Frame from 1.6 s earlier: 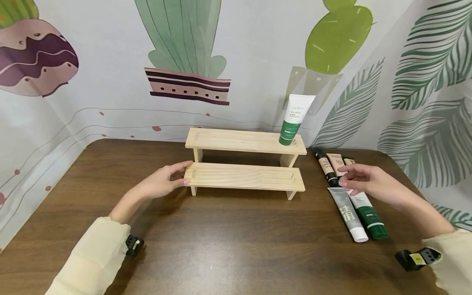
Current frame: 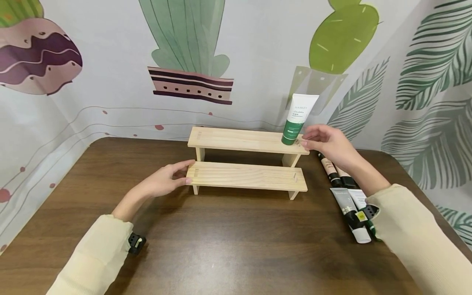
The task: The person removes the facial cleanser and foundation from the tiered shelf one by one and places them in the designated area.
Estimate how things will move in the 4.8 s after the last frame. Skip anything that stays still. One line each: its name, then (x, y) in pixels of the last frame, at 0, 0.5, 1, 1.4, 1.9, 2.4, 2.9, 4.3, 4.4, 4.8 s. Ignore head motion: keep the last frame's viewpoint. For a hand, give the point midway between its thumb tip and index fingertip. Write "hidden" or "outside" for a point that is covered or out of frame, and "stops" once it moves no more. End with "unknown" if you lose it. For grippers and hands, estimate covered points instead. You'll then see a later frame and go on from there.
white and green facial cleanser tube: (298, 119) (298, 119) (297, 119) (299, 120) (305, 125) (313, 129) (320, 137) (375, 184) (379, 187) (392, 197)
right hand: (304, 139) (295, 133) (295, 130) (296, 131) (303, 137) (312, 141) (324, 151) (383, 197) (387, 199) (399, 208)

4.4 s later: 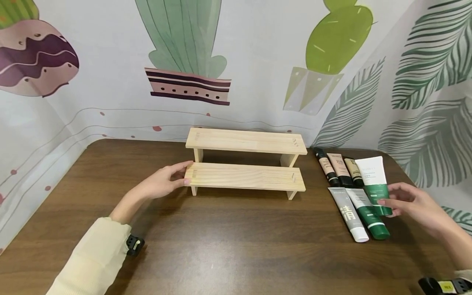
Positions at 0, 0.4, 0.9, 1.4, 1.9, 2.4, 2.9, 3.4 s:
white and green facial cleanser tube: (376, 186) (389, 196) (391, 210) (389, 212) stops
right hand: (384, 198) (396, 207) (399, 220) (400, 220) (400, 220) (399, 217) (397, 216) (403, 209)

